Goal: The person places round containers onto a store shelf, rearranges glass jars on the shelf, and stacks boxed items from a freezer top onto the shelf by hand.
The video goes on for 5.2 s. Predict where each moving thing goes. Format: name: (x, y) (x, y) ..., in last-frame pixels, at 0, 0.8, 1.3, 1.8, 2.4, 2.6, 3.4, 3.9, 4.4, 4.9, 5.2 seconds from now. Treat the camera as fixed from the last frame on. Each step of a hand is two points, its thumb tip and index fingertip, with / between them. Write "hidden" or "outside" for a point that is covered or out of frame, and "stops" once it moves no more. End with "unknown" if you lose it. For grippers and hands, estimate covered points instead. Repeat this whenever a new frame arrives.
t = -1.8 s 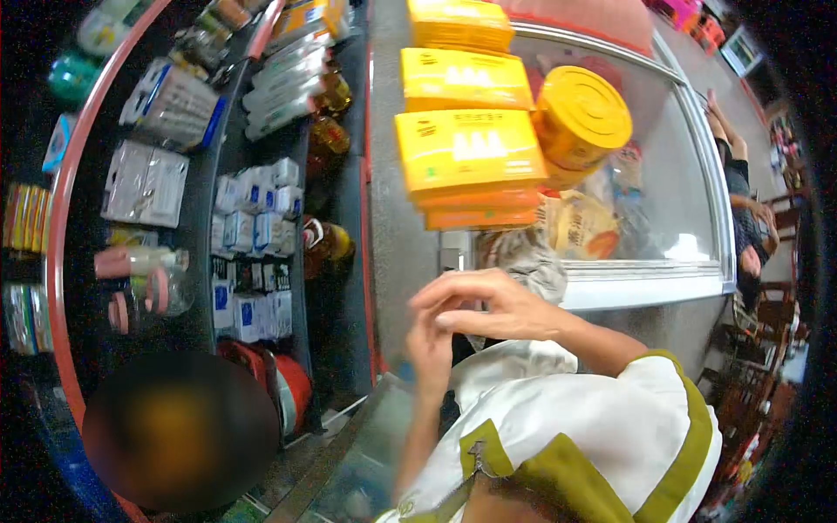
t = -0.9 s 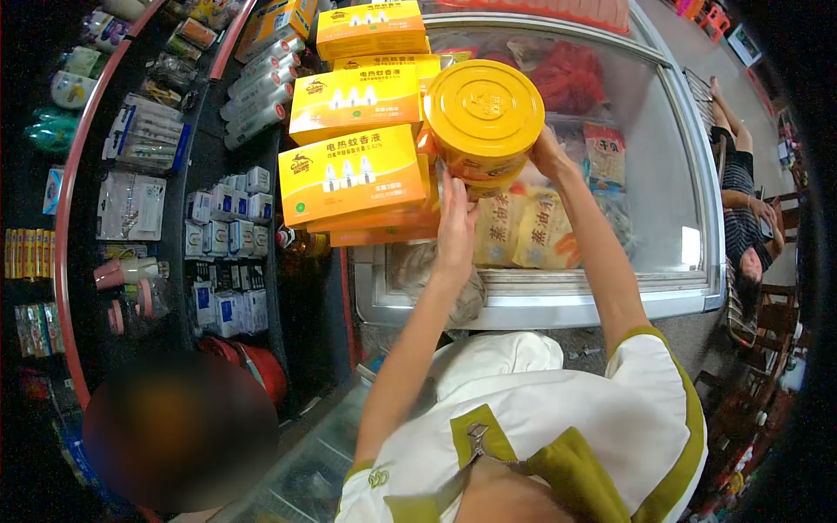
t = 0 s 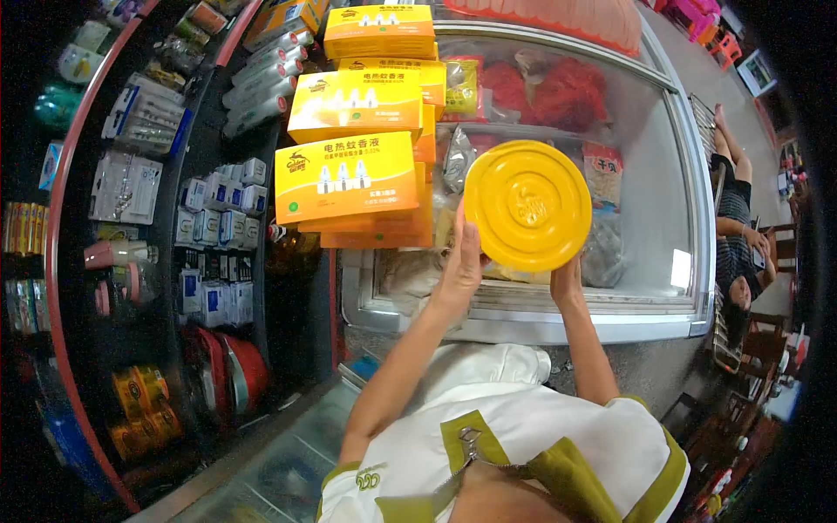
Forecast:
round yellow tub: (527, 207) (284, 359) (153, 419) (167, 421) stops
round yellow tub: (481, 204) (481, 204) (481, 204) (481, 204) (481, 204) (481, 204) (481, 204) (511, 192) (541, 232) (370, 351) (261, 373)
left hand: (460, 225)/(476, 203) (276, 394)/(281, 361) (156, 438)/(162, 429) (164, 439)/(163, 424) (167, 441)/(178, 437) (163, 437)/(168, 430) (255, 347)/(235, 335) (472, 214)/(458, 194) (520, 275)/(476, 218) (361, 402)/(321, 336) (279, 405)/(270, 372)
right hand: (577, 235)/(565, 218) (343, 344)/(322, 295) (345, 317)/(338, 307) (346, 310)/(343, 304) (346, 311)/(342, 305) (347, 311)/(343, 305) (515, 260)/(511, 235) (563, 182)/(549, 167) (589, 246)/(582, 228) (423, 336)/(420, 267) (274, 388)/(255, 318)

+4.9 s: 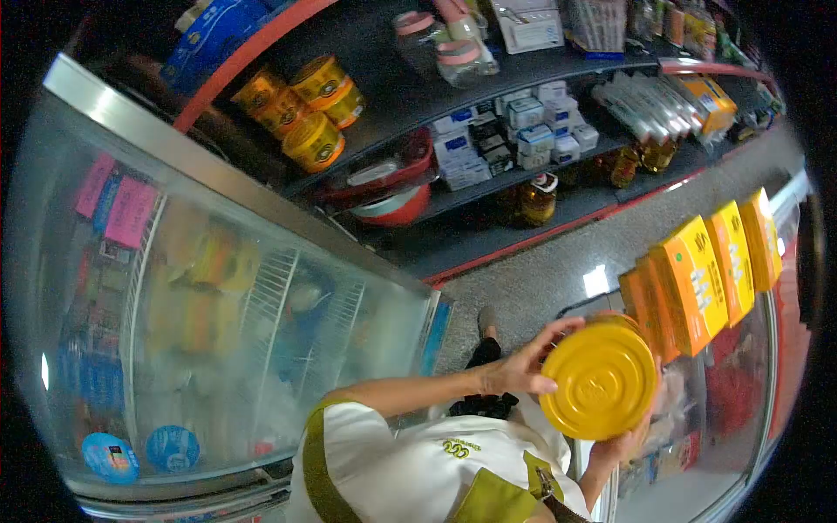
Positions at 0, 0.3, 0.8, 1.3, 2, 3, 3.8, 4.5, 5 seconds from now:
round yellow tub: (599, 379) (517, 271) (388, 148) (305, 117) (292, 124) stops
left hand: (552, 394)/(577, 320) (474, 295)/(482, 261) (355, 186)/(356, 176) (310, 147)/(314, 146) (297, 145)/(301, 151) (304, 144)/(317, 137) (426, 67)/(408, 70) (423, 32)/(406, 25) (401, 41)/(390, 34)
right hand: (624, 414)/(653, 378) (537, 306)/(583, 252) (406, 134)/(415, 125) (308, 82)/(313, 100) (284, 88)/(288, 101) (302, 115)/(320, 105) (583, 268)/(588, 255) (485, 93)/(504, 67) (454, 81)/(488, 52)

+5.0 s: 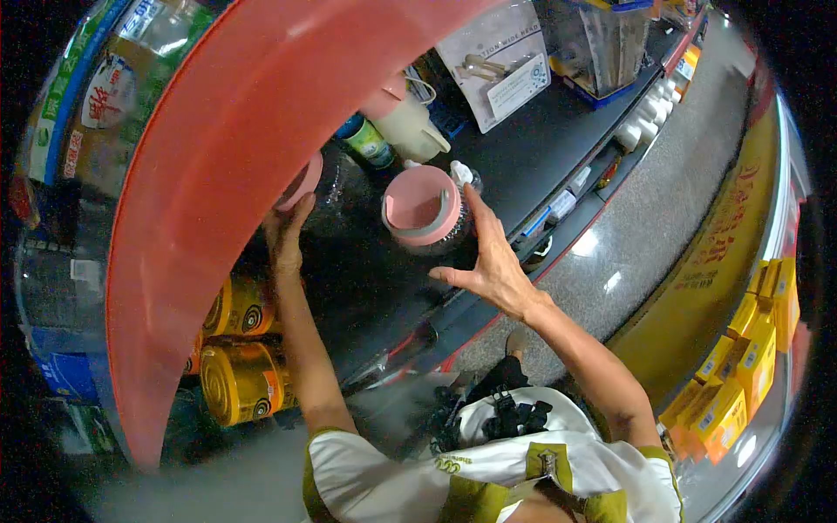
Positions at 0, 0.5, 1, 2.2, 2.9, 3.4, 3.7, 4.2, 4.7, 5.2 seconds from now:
large glass jar with pink lid: (318, 186) (316, 192) (316, 192) (316, 192) (316, 192) (310, 196) (329, 178) (335, 171) stops
small glass jar with pink lid: (428, 211) (424, 218) (443, 227) (439, 228) (437, 231) (435, 229) (437, 231) (430, 231) stops
small clear bottle with white cap: (466, 178) (466, 178) (466, 178) (466, 178) (466, 178) (466, 178) (466, 178) (466, 178) (461, 165) (474, 156)
left hand: (309, 198)/(284, 179) (348, 212)/(276, 189) (372, 161)/(403, 161) (394, 156)/(390, 146) (421, 191)/(412, 170) (348, 233)/(315, 227) (374, 212)/(343, 193) (365, 220)/(351, 219) (346, 234)/(377, 216) (349, 234)/(379, 219)
right hand: (438, 277)/(473, 186) (429, 268)/(459, 189) (452, 286)/(487, 205) (460, 286)/(488, 215) (467, 284)/(495, 212) (463, 290)/(489, 209) (455, 289)/(485, 201) (489, 251)/(478, 189) (457, 185)/(461, 150) (450, 171)/(452, 134)

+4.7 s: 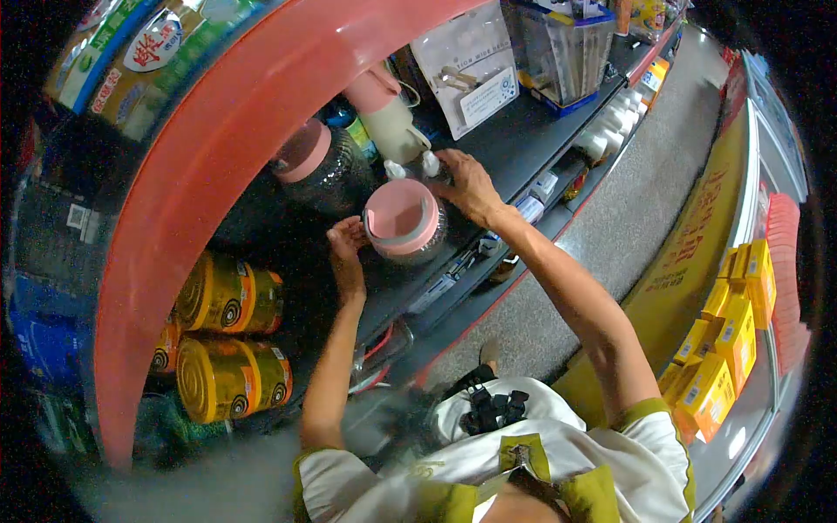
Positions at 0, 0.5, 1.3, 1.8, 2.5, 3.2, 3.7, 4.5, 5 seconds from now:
small glass jar with pink lid: (405, 221) (405, 222) (405, 221) (408, 193) (394, 186) (402, 186) stops
small clear bottle with white cap: (434, 167) (448, 159) (468, 146) stops
small clear bottle with white cap: (395, 171) (395, 171) (438, 151) stops
yellow mosquito repellent box: (706, 396) (706, 396) (706, 396) (706, 396) (706, 396) (706, 396) (706, 399) (380, 277) (295, 263)
left hand: (326, 231)/(355, 217) (329, 229)/(356, 219) (396, 261)/(365, 212) (392, 236)/(372, 205) (378, 225)/(372, 213) (647, 361)/(646, 348) (690, 401)/(687, 373) (353, 330)/(312, 300) (280, 291)/(264, 283)
right hand: (431, 185)/(435, 153) (425, 170)/(427, 136) (443, 162)/(448, 135) (424, 239)/(453, 181) (561, 366)/(555, 353) (669, 455)/(677, 441) (704, 439)/(711, 426) (626, 429)/(642, 397) (605, 398)/(614, 369)

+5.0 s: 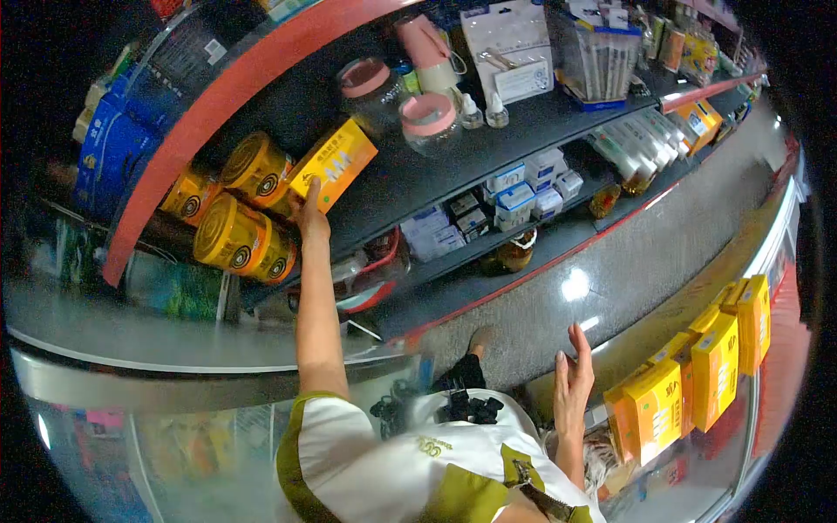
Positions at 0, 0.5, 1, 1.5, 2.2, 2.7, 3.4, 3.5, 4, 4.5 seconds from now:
large glass jar with pink lid: (374, 95) (374, 95) (374, 95) (374, 95) (378, 92) (394, 96) (429, 88) (430, 93) (431, 102) (431, 102)
small glass jar with pink lid: (432, 126) (432, 126) (432, 126) (432, 126) (429, 122) (474, 124) (527, 104) stops
yellow mosquito repellent box: (333, 165) (331, 164) (330, 162) (322, 148) (323, 142) (323, 142) (323, 142) (323, 142) (337, 154) (339, 141)
left hand: (314, 181)/(303, 176) (322, 187)/(299, 184) (318, 189)/(298, 185) (343, 154)/(298, 150) (391, 84)/(353, 62) (409, 88)/(372, 66) (438, 90)/(398, 58) (427, 101)/(382, 62) (344, 160)/(341, 136) (341, 145)/(341, 117)
right hand: (563, 355)/(578, 327) (516, 333)/(525, 303) (499, 327)/(506, 298) (472, 224)/(480, 181) (416, 149)/(456, 94) (457, 150)/(507, 103) (508, 123)/(557, 90) (507, 121)/(557, 88) (511, 129)/(559, 98) (491, 170)/(509, 132)

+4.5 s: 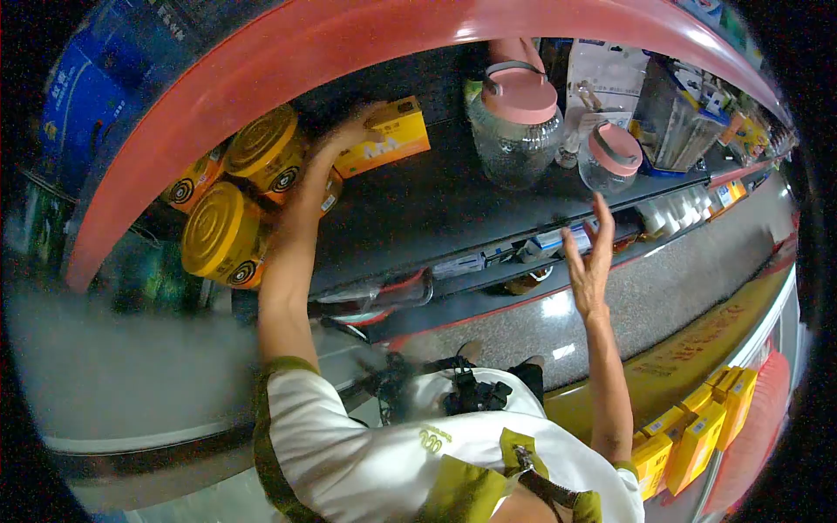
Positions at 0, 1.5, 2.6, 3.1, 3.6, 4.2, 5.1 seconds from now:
large glass jar with pink lid: (517, 127) (517, 124) (526, 127) (539, 132) (520, 133) (509, 127) (515, 113)
small glass jar with pink lid: (609, 160) (609, 160) (612, 161) (624, 150) stops
left hand: (381, 140)/(385, 105) (526, 187)/(476, 123) (518, 191)/(512, 141) (529, 201)/(527, 152) (503, 193)/(502, 154) (498, 185)/(488, 151) (512, 175)/(490, 141)
right hand: (567, 230)/(599, 196) (536, 226)/(560, 185) (590, 182)/(656, 171) (605, 169)/(656, 157) (598, 239)/(646, 233) (641, 354)/(667, 348) (615, 376)/(624, 371)

